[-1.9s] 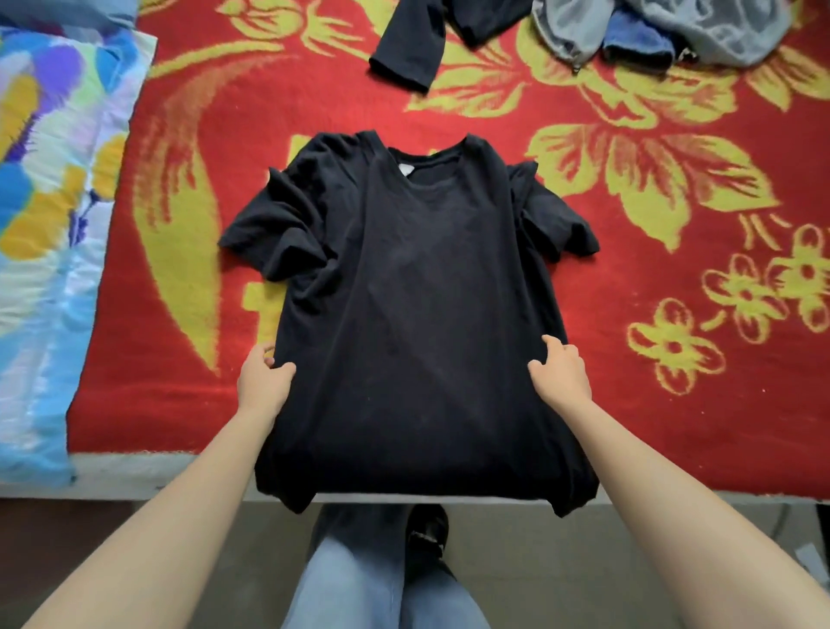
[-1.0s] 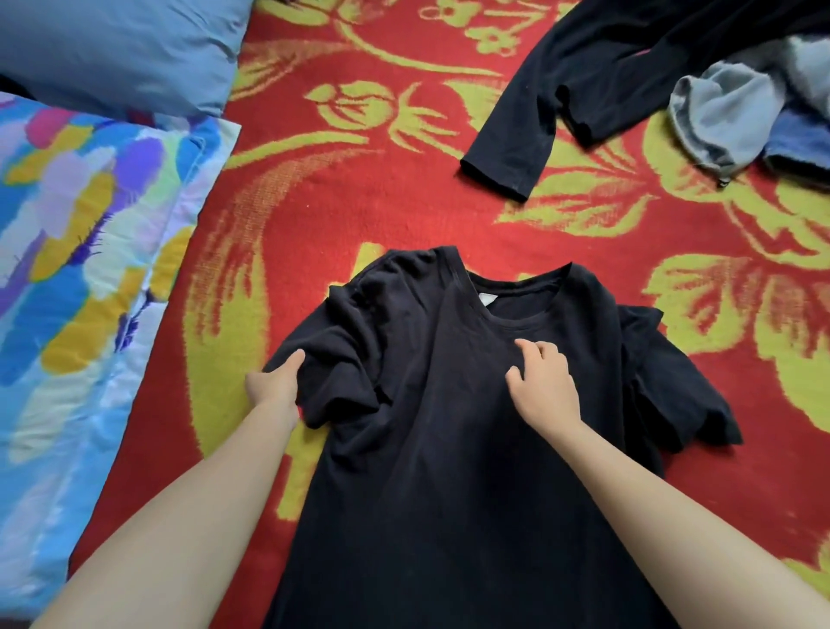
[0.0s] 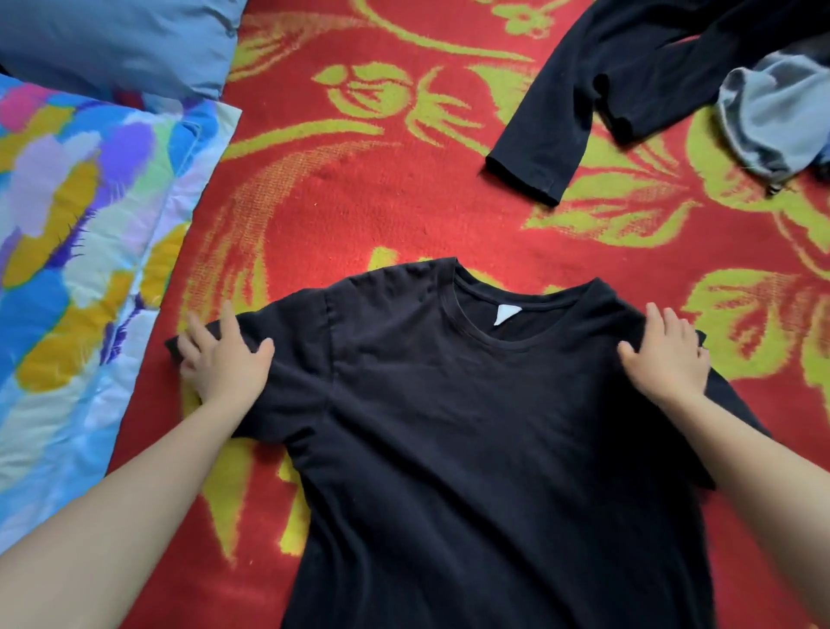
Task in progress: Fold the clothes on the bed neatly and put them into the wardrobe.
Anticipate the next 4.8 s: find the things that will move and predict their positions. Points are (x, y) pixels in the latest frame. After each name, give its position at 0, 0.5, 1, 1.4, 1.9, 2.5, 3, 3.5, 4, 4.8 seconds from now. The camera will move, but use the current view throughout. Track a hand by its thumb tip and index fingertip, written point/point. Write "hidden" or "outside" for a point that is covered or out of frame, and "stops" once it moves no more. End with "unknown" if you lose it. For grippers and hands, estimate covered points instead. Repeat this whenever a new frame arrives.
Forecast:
black short-sleeved T-shirt: (499, 480) (502, 464) (514, 472) (537, 483) (516, 496) (537, 515) (534, 508) (564, 508) (525, 502) (494, 491)
left hand: (267, 339)/(220, 303) (388, 235)/(393, 229) (499, 352)/(485, 305) (590, 459)/(575, 413) (586, 459)/(586, 404) (591, 469)/(586, 408) (594, 458)/(582, 407) (594, 450)/(581, 409) (593, 445)/(578, 407) outside/(593, 606)
right hand: (622, 342)/(653, 305) (689, 298)/(698, 307) (759, 381)/(790, 391) outside (780, 466)/(782, 469) outside (827, 436)/(829, 441) outside (765, 487)/(780, 514) (791, 542)/(800, 551)

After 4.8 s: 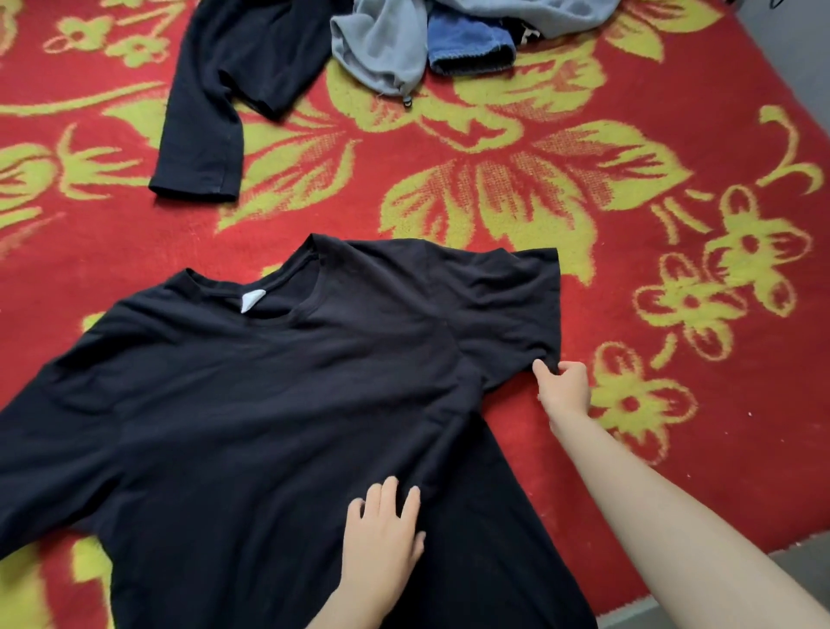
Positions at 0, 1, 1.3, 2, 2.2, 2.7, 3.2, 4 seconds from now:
black short-sleeved T-shirt: (298, 467) (317, 488) (314, 461) (312, 484) (316, 484) (314, 486) (322, 460) (319, 463)
left hand: (422, 592)/(415, 506) (432, 581)/(447, 555) (343, 523)/(347, 488) (302, 358)/(313, 365) (314, 361)/(298, 370) (293, 296)/(274, 271) (316, 221)/(322, 219) (342, 434)/(329, 392)
right hand: (535, 362)/(552, 364) (523, 469)/(537, 463) (528, 346)/(543, 360) (427, 468)/(413, 396) (469, 446)/(447, 398) (481, 435)/(435, 376) (451, 383)/(419, 349) (403, 423)/(417, 396)

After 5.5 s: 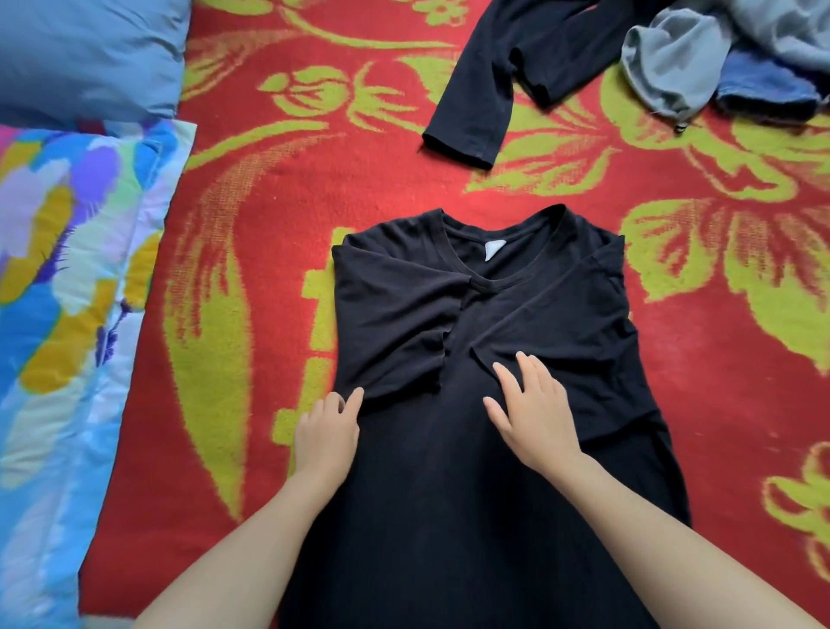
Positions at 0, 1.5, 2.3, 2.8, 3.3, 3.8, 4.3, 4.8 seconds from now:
black short-sleeved T-shirt: (480, 447) (486, 426) (485, 390) (495, 434) (480, 465) (484, 461) (479, 415) (482, 459)
left hand: (343, 454)/(351, 411) (358, 243)/(346, 220) (346, 171)/(353, 159) (325, 264)/(328, 260) (377, 454)/(405, 419) (340, 321)/(351, 283) (323, 225)/(316, 220) (309, 373)/(313, 364)
right hand: (490, 397)/(505, 378) (594, 254)/(602, 229) (634, 193)/(630, 183) (691, 321)/(685, 316) (604, 461)/(579, 426) (617, 329)/(609, 286) (666, 253)/(668, 257) (684, 376)/(675, 380)

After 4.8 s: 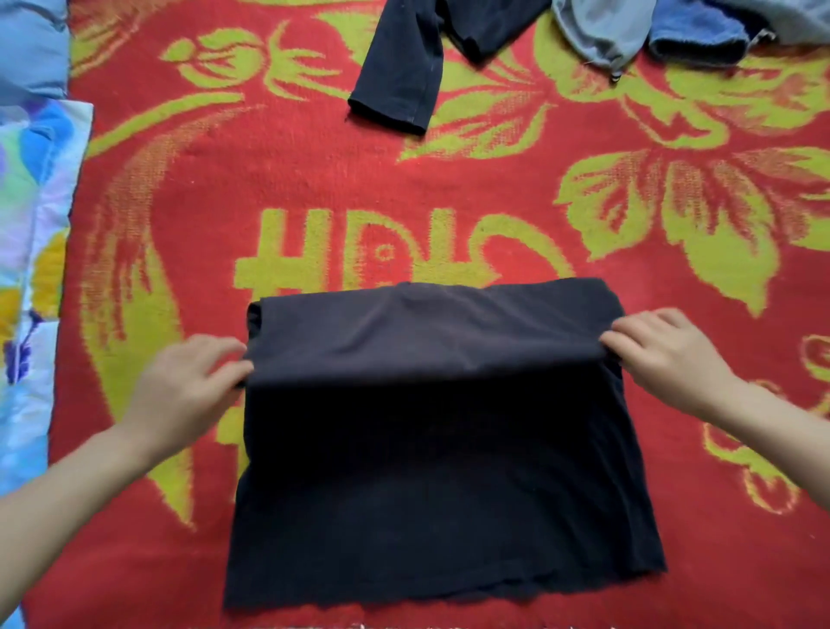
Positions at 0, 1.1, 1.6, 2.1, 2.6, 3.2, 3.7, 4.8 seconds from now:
black short-sleeved T-shirt: (434, 434) (438, 445) (437, 463) (435, 479) (430, 469) (335, 509) (311, 474) (178, 618)
left hand: (237, 369)/(243, 358) (247, 318)/(253, 313) (190, 447)/(199, 435) (300, 563)/(284, 518) (267, 491)/(226, 461) (239, 549)/(204, 517) outside/(300, 531) outside
right hand: (620, 332)/(614, 336) (606, 306)/(609, 307) (686, 422)/(676, 415) (579, 506)/(585, 499) (589, 474)/(637, 448) (341, 517)/(352, 417) outside/(353, 547) (307, 594)/(201, 609)

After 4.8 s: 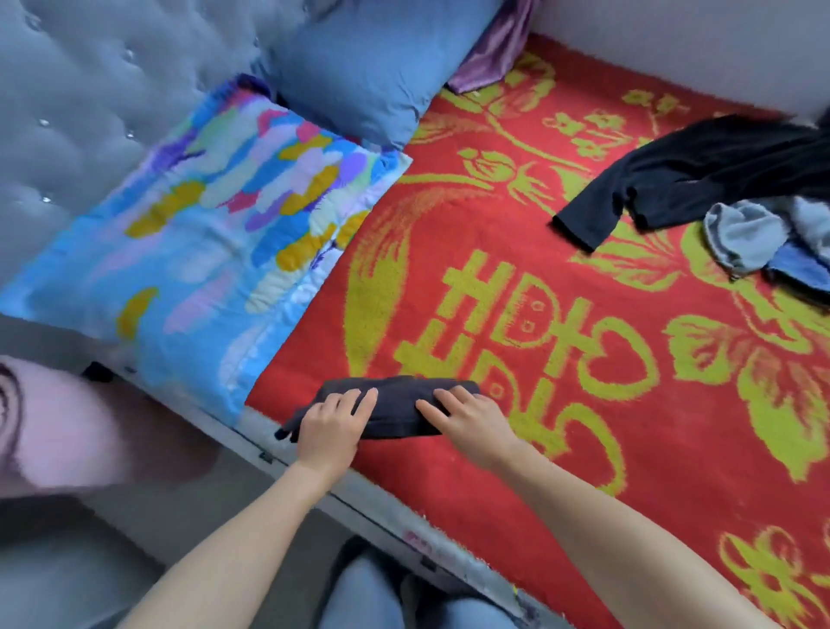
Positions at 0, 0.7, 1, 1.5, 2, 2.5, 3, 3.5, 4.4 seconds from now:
black short-sleeved T-shirt: (393, 407) outside outside outside outside outside outside outside hidden
left hand: (342, 419)/(371, 390) outside outside outside outside outside outside outside outside
right hand: (458, 433)/(428, 397) outside outside outside outside outside outside outside outside

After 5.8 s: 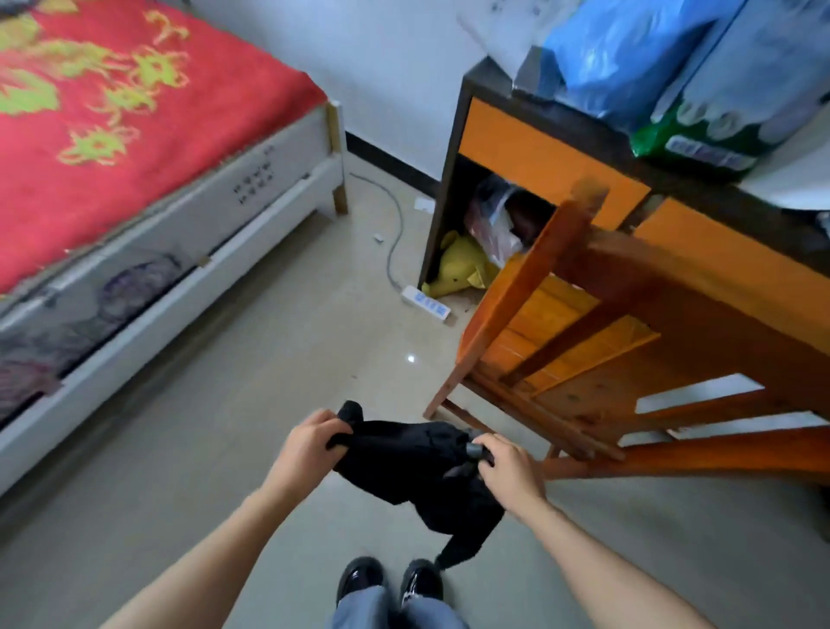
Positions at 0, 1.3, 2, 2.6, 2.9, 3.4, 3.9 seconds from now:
black long-sleeved garment: (421, 473) outside outside outside outside outside outside
right hand: (484, 454)/(471, 437) outside outside outside unknown

